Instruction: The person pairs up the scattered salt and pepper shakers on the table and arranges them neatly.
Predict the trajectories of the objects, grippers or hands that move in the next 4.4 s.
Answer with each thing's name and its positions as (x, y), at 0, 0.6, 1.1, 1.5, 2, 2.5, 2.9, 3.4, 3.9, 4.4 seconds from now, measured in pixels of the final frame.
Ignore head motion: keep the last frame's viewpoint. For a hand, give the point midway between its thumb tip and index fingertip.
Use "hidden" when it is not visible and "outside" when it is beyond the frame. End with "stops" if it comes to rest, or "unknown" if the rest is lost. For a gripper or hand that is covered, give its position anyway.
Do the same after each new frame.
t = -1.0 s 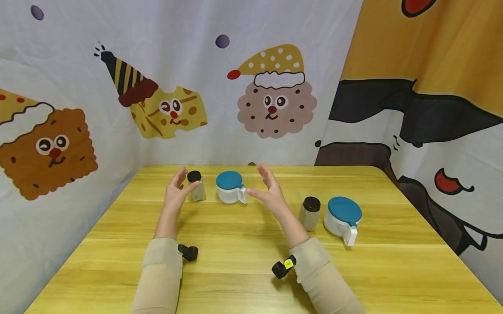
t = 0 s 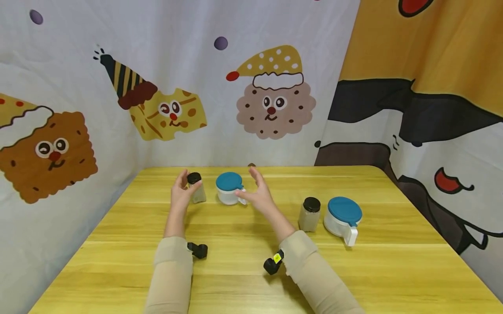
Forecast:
right hand: (244, 178) (241, 178) (239, 179) (236, 180) (234, 182) (233, 181) (233, 181) (232, 182) stops

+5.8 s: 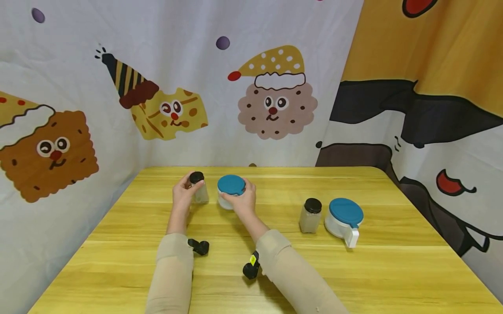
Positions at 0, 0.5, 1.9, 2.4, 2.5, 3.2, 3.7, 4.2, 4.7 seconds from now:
glass shaker with black cap: (199, 188) (203, 185) (211, 187) (213, 190) (214, 191) (216, 195) (215, 198) (219, 202) (220, 206)
white seasoning pot with blue lid: (232, 192) (235, 192) (244, 194) (248, 196) (249, 197) (253, 203) (255, 206) (255, 211) (255, 213)
left hand: (199, 175) (205, 173) (213, 176) (215, 179) (216, 180) (220, 185) (219, 189) (223, 193) (224, 196)
right hand: (232, 185) (235, 185) (244, 187) (249, 189) (250, 190) (254, 196) (256, 200) (255, 205) (256, 207)

